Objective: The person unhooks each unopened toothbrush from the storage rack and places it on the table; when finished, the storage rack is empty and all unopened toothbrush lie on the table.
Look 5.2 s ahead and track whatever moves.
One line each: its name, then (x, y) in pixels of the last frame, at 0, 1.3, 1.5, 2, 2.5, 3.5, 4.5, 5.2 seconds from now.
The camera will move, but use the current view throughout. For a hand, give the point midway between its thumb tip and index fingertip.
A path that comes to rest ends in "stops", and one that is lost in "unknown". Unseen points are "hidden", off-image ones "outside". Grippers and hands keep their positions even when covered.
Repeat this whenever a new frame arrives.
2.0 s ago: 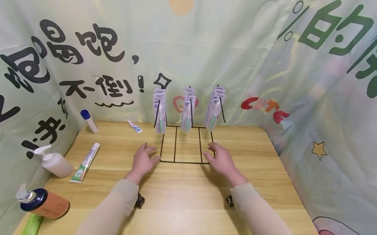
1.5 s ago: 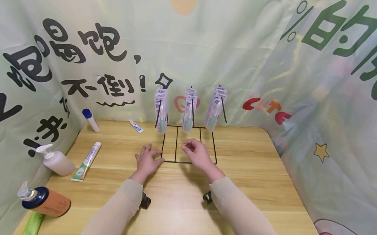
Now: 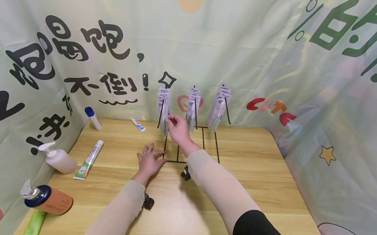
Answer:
packaged green toothbrush: (164, 115) (166, 128) (166, 128) (182, 133) (227, 157) (227, 146) stops
right hand: (169, 119) (174, 128) (176, 129) (190, 135) (235, 155) (234, 143) (187, 136) (170, 114)

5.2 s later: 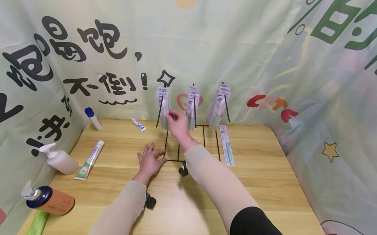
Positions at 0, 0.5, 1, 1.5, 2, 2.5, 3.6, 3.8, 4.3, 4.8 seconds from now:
packaged green toothbrush: (163, 111) (163, 113) (169, 119) (197, 137) (243, 141) (241, 145) stops
right hand: (169, 113) (168, 117) (174, 121) (203, 140) (248, 141) (246, 140) (199, 133) (178, 126) (172, 109) (167, 109)

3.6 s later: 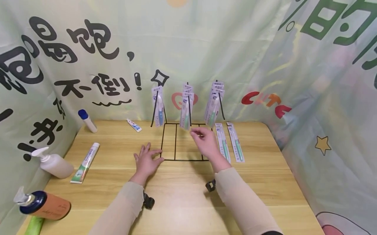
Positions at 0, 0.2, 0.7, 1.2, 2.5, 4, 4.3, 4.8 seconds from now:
packaged blue toothbrush: (158, 107) (158, 107) (158, 107) (156, 107) (215, 146) (243, 142) (249, 143) (249, 143)
right hand: (195, 131) (173, 126) (167, 109) (161, 109) (223, 145) (242, 128) (210, 128) (193, 113)

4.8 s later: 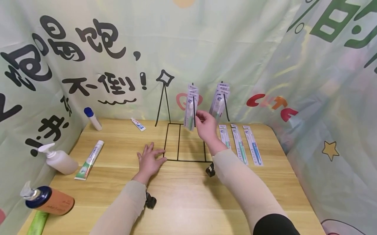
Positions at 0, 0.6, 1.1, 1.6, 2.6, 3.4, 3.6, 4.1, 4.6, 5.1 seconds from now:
packaged green toothbrush: (191, 112) (194, 116) (220, 125) (270, 140) (265, 144) (268, 146) stops
packaged green toothbrush: hidden (190, 108) (190, 108) (190, 108) (190, 108) (190, 108) (190, 108) (191, 108) (199, 114) (219, 136)
right hand: (198, 114) (201, 120) (228, 129) (280, 138) (272, 134) (200, 110) (197, 106) (197, 109) (204, 113) (226, 134)

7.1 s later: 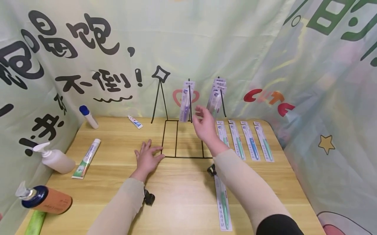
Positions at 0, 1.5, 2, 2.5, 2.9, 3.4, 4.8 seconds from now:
packaged purple toothbrush: (186, 102) (204, 124) (239, 186) (241, 199) stops
packaged green toothbrush: (215, 102) (215, 102) (215, 102) (215, 102) (215, 102) (215, 102) (244, 122)
right hand: (198, 111) (211, 124) (243, 173) (246, 186) (248, 169) (228, 113) (248, 119)

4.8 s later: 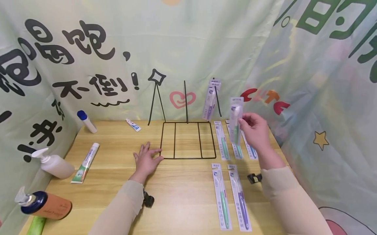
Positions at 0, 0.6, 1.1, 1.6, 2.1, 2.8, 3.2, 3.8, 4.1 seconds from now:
packaged green toothbrush: (236, 121) (263, 197) (262, 200) stops
packaged purple toothbrush: (210, 102) (210, 102) (210, 102) (210, 102) (210, 103) (215, 104) (223, 110) (272, 162) (280, 199)
right hand: (243, 118) (266, 181) (265, 172) (235, 113) (220, 97) (222, 100) (231, 104) (278, 147) (282, 179)

